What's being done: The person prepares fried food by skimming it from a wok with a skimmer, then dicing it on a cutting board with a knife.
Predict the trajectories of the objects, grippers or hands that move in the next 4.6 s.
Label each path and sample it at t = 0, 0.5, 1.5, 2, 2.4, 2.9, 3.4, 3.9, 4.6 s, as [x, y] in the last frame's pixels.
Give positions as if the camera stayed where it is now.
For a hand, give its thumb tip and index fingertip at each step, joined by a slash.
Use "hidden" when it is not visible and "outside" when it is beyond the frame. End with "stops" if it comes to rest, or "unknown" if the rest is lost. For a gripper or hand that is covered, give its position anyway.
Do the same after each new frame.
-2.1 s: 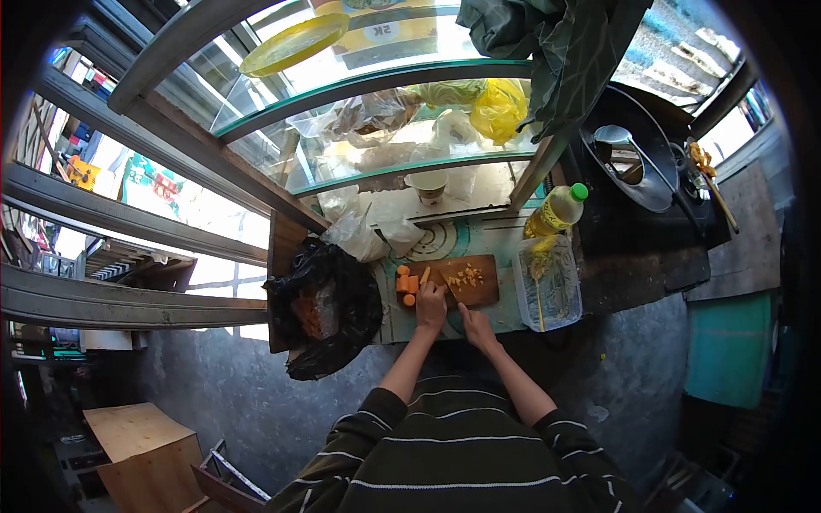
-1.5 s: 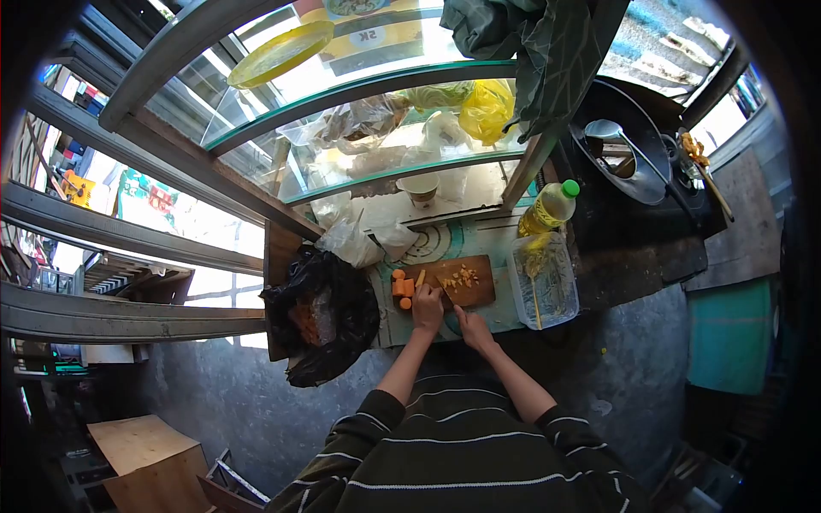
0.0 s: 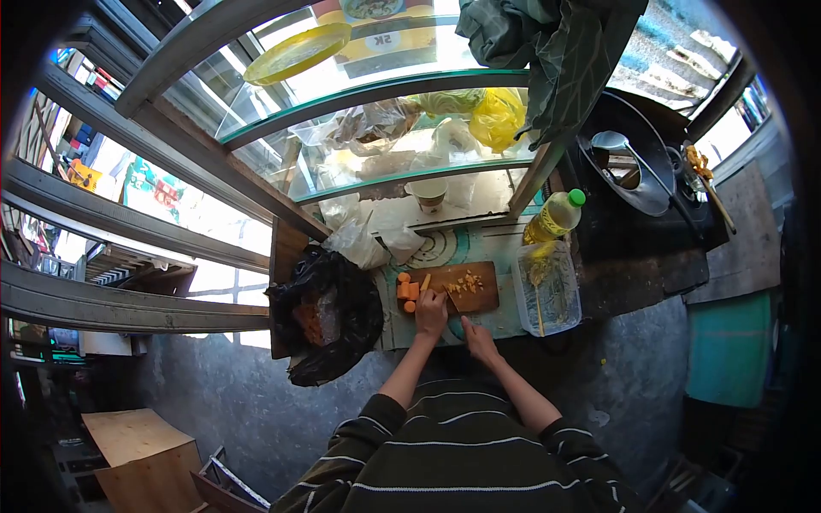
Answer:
kitchen knife: [457, 308] [478, 309] [456, 308] [475, 316] [476, 306] [474, 313] [469, 312] stops
thin carrot strip: [425, 282] [425, 282] hidden hidden [447, 296] [444, 294] [453, 292] stops
left hand: [444, 299]/[444, 294] [475, 296]/[457, 269] [429, 284]/[423, 274] [429, 284]/[427, 279] [449, 296]/[445, 292] [425, 271]/[420, 265] [452, 296]/[453, 290] stops
right hand: [465, 318]/[467, 337] [483, 318]/[491, 322] [467, 321]/[468, 328] [476, 316]/[473, 331] [482, 312]/[476, 326] [480, 321]/[482, 329] [480, 325]/[480, 336] [482, 326]/[481, 335] [476, 318]/[478, 332]

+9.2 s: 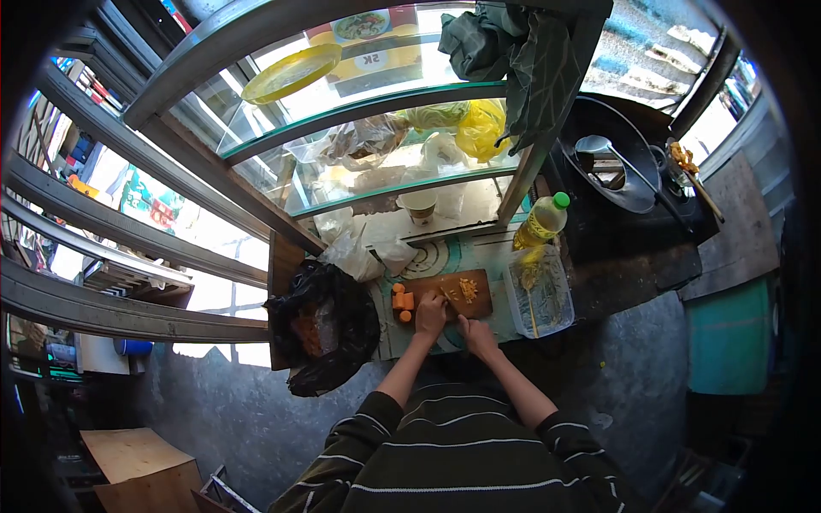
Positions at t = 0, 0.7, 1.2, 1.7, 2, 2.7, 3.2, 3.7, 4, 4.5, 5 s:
kitchen knife: [453, 308] [454, 313] [472, 314] [482, 312] [486, 319] [487, 320] [464, 317] stops
left hand: [444, 302]/[444, 300] [443, 303]/[441, 299] [444, 305]/[442, 300] [468, 315]/[472, 298] [464, 307]/[463, 288] [446, 303]/[443, 295] stops
right hand: [463, 316]/[468, 331] [463, 321]/[469, 337] [475, 321]/[474, 343] [489, 329]/[495, 333] [494, 336]/[501, 341] [492, 334]/[495, 342] [471, 325]/[475, 341] stops

